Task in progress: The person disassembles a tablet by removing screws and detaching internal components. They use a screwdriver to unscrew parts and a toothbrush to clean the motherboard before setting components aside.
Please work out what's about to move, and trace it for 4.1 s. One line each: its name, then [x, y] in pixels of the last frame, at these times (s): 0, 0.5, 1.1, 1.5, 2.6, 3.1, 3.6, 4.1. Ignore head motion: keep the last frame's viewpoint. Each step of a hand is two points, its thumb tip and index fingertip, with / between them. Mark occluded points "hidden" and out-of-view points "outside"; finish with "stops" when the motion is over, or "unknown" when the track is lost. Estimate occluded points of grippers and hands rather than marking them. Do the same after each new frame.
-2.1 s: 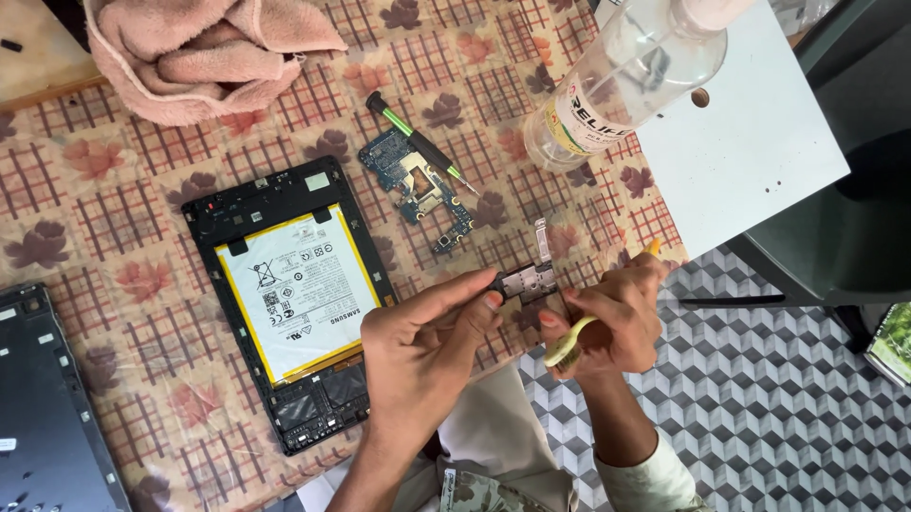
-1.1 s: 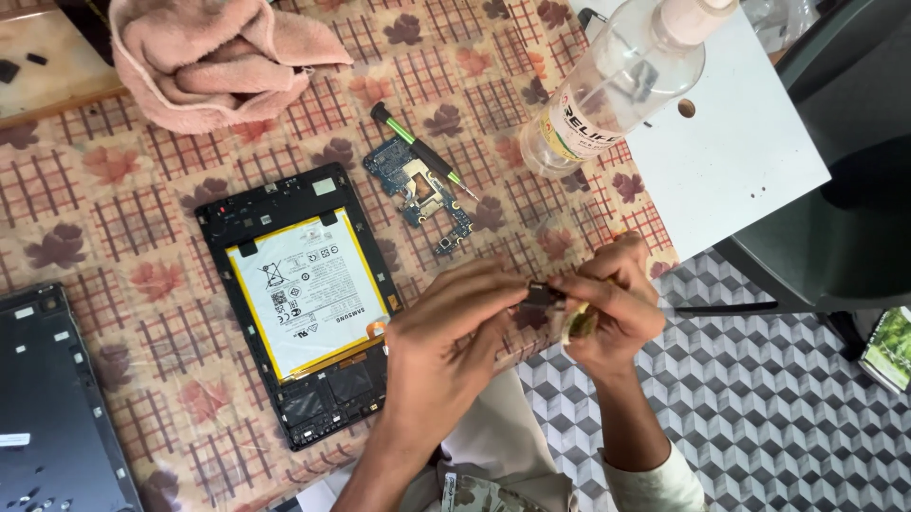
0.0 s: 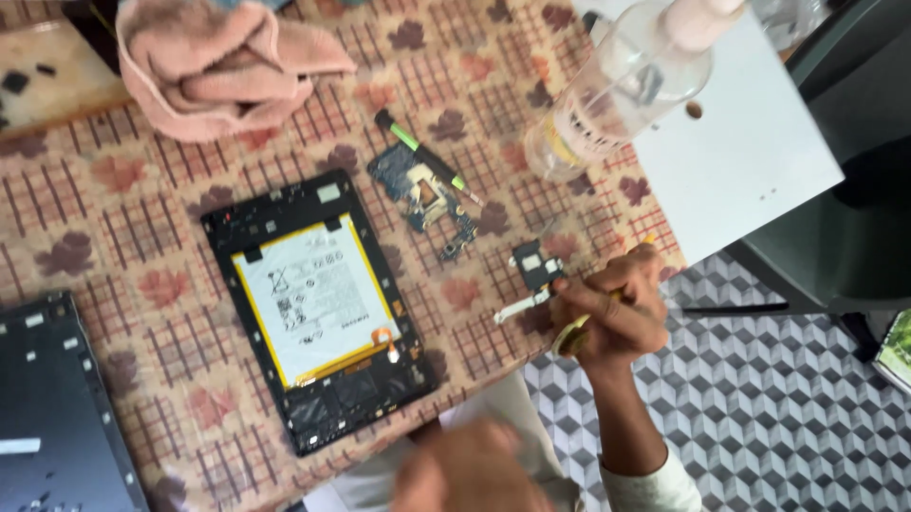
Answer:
small black speaker module with metal bracket: [537, 269] [540, 258] [541, 230] [529, 227] hidden hidden hidden hidden
yellow toothbrush: [608, 302] [603, 299] [595, 291] [554, 260] [601, 269] stops
blue motherboard: [421, 196] [421, 196] [421, 196] [421, 196] [412, 181] [405, 176] [518, 230] [454, 237]
open tablet body with battery: [316, 306] [316, 306] [316, 306] [316, 306] [338, 312] [348, 329] [328, 303] [324, 323]
left hand: [442, 326]/[477, 298] [385, 337]/[415, 283] [346, 356]/[358, 287] [340, 373]/[337, 297] [373, 399]/[285, 222] [394, 387]/[252, 257] [386, 328]/[246, 327] [425, 341]/[354, 280]
right hand: [547, 285]/[562, 284] [547, 272]/[562, 270] [562, 257]/[561, 245] [527, 302]/[517, 243] [416, 225]/[432, 184] [394, 218]/[427, 147] [483, 286]/[538, 216] [446, 282]/[470, 203]

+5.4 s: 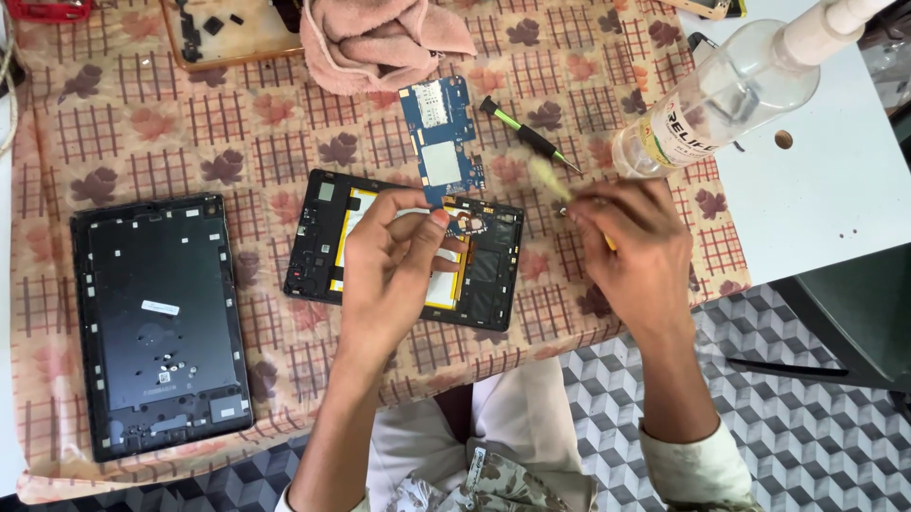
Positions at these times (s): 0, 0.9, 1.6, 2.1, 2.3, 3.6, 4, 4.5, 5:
small black speaker module with metal bracket: hidden [615, 213] [615, 213] [615, 213] [615, 213] [615, 213] [615, 213] [621, 209] [634, 221]
blue motherboard: [446, 154] [538, 232] [505, 253] [494, 255] [496, 256] [543, 248] stops
open tablet body with battery: [403, 250] [403, 250] [411, 240] [409, 241] [410, 242] [415, 241] [403, 240] [400, 235] [394, 234]
left hand: [442, 216]/[439, 206] [468, 222]/[468, 214] [461, 218]/[458, 210] [449, 219]/[452, 210] [448, 220]/[452, 212] [499, 342]/[471, 187] [463, 327]/[453, 178] [471, 323]/[443, 167] [478, 323]/[444, 169]
right hand: [584, 213]/[578, 206] [549, 266]/[567, 210] [511, 329]/[515, 237] [492, 338]/[515, 245] [494, 335]/[515, 244] [537, 314]/[568, 220] [569, 321]/[584, 256] [620, 232]/[632, 180] [648, 222]/[658, 208]

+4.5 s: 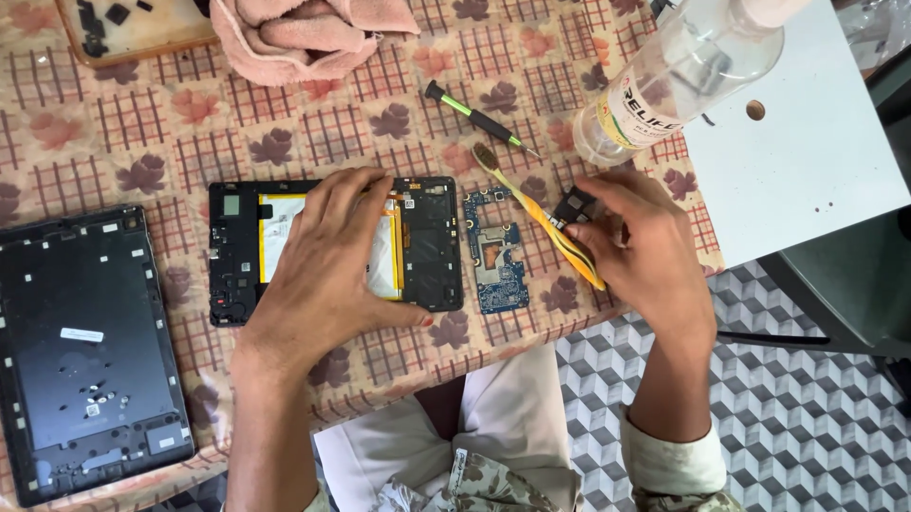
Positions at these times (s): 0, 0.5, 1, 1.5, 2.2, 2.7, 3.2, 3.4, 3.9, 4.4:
small black speaker module with metal bracket: [574, 208] [581, 222] [487, 246] [489, 222] [491, 213] [491, 207] [477, 204] stops
left hand: [422, 335]/[383, 173] [430, 335]/[384, 175] [451, 240]/[449, 194] [463, 249]/[464, 241] [487, 239]/[492, 193] [449, 228]/[459, 185] [460, 228]/[458, 231] [459, 229]/[463, 242] [457, 232]/[450, 195] [460, 237]/[451, 191]
right hand: [573, 231]/[581, 178] [595, 224]/[603, 209] [504, 239]/[498, 208] [522, 232]/[518, 201] [494, 243]/[512, 211] [514, 236]/[533, 185] [505, 223]/[505, 186] [509, 222]/[501, 187] [505, 228]/[493, 210] [520, 229]/[501, 215]

